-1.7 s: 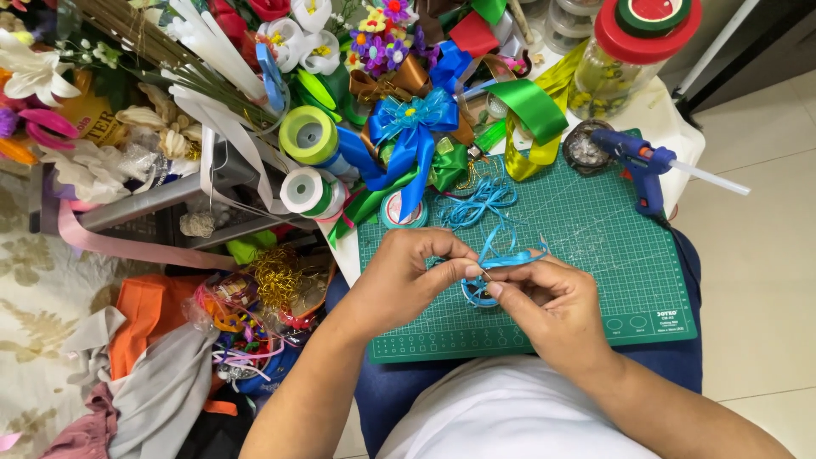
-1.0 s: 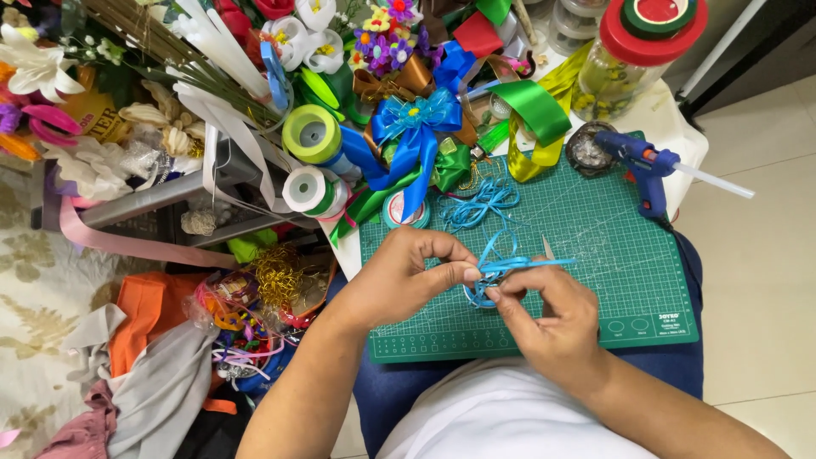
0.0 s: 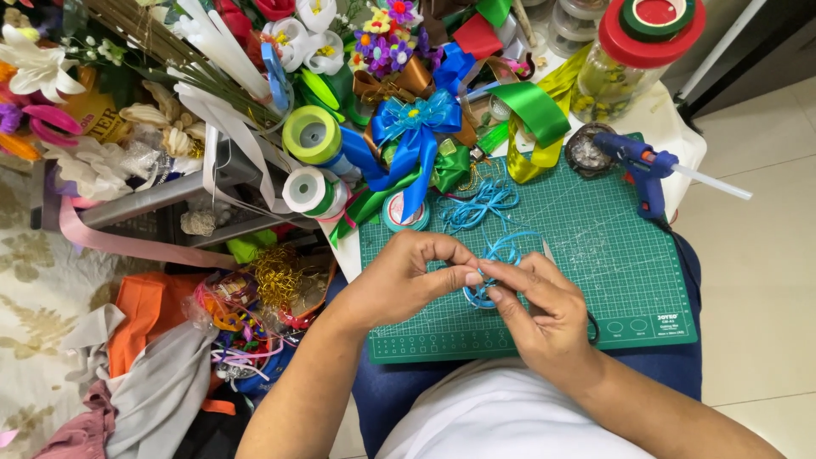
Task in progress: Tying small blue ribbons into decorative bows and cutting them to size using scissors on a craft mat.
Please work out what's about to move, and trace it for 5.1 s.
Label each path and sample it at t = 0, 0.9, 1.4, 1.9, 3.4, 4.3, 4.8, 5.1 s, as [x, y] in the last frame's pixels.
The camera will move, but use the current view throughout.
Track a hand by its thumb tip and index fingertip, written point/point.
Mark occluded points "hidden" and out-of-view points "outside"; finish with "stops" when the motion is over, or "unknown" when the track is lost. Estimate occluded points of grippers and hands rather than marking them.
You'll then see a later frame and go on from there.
thin light-blue ribbon looped into a bow: [497, 255] [495, 266] [495, 257] [491, 253] [458, 218] [495, 250] [498, 260] [496, 262]
left hand: [481, 275]/[481, 279] [484, 284]/[483, 289] [478, 274]/[474, 277] [479, 271]/[478, 277] [426, 232]/[433, 224] [462, 271]/[469, 272] [466, 277]/[472, 281] [463, 279]/[468, 282]
right hand: [493, 290]/[488, 263] [490, 296]/[490, 268] [501, 298]/[524, 239] [486, 274]/[488, 258] unknown

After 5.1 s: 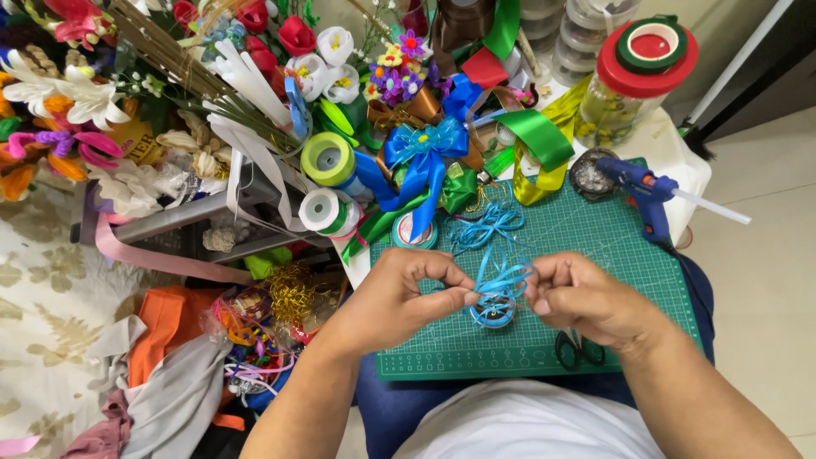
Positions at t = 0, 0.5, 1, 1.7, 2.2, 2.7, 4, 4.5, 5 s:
thin light-blue ribbon looped into a bow: [500, 279] [496, 270] [496, 297] [489, 276] [493, 283] [494, 297] [491, 261] [489, 268] [491, 270]
left hand: [467, 294]/[472, 297] [470, 290]/[466, 289] [468, 312]/[465, 313] [463, 289]/[460, 289] [469, 297]/[465, 301] [460, 309]/[463, 313] [461, 275]/[459, 282] [465, 281]/[464, 282] [457, 285]/[463, 286]
right hand: [533, 307]/[529, 305] [546, 301]/[555, 299] [541, 269]/[537, 274] [522, 299]/[511, 290] [497, 296]/[494, 293] [537, 292]/[531, 290] [555, 285]/[549, 274] [531, 277]/[539, 240] [526, 269]/[515, 267]

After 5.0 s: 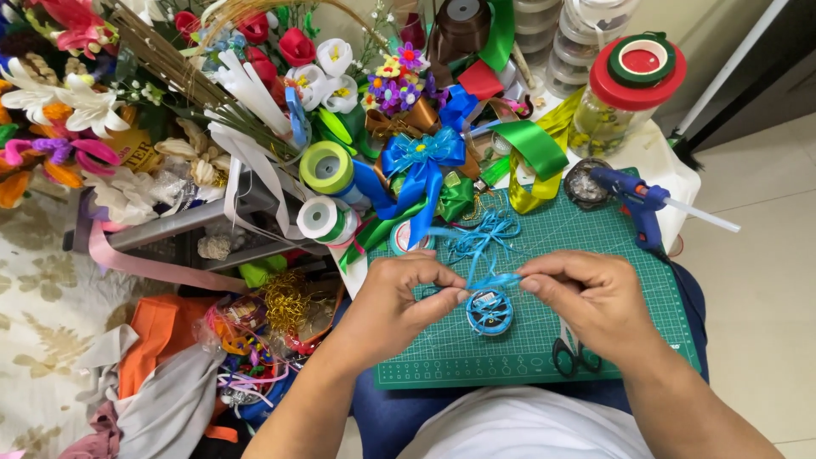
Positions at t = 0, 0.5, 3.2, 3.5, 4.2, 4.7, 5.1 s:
thin light-blue ribbon looped into a bow: [491, 278] [493, 267] [268, 180] [292, 188] [485, 252] [462, 240] [519, 333]
left hand: [457, 293]/[463, 294] [466, 285]/[472, 284] [280, 207]/[279, 198] [300, 215]/[299, 210] [467, 268]/[475, 267] [444, 261]/[451, 258] [483, 337]/[489, 337]
right hand: [525, 277]/[515, 275] [503, 288]/[494, 297] unknown

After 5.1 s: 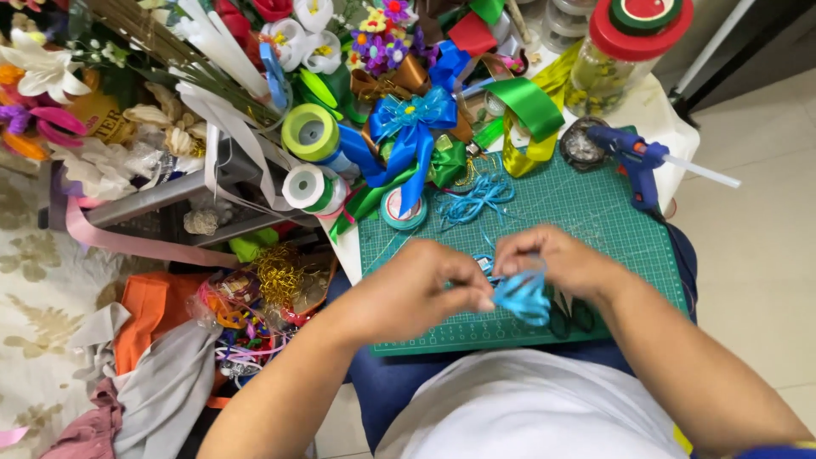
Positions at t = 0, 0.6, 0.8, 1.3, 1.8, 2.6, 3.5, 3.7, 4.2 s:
thin light-blue ribbon looped into a bow: [520, 296] [504, 253] [526, 318] [493, 259] [521, 334] [495, 259] [486, 248] [485, 245] [500, 265]
left hand: [484, 300]/[490, 301] [479, 270]/[482, 278] [492, 322]/[494, 329] [474, 273]/[472, 285] [485, 330]/[497, 345] [474, 279]/[479, 288] [475, 265]/[478, 271] [477, 265]/[478, 272] [488, 283]/[492, 284]
right hand: [501, 272]/[496, 273] [502, 320]/[502, 335] [504, 297]/[508, 311] [509, 319]/[514, 334] [494, 284]/[499, 294] [510, 316]/[517, 328] [521, 311]/[514, 314] [510, 325]/[497, 331] [508, 207]/[486, 229]

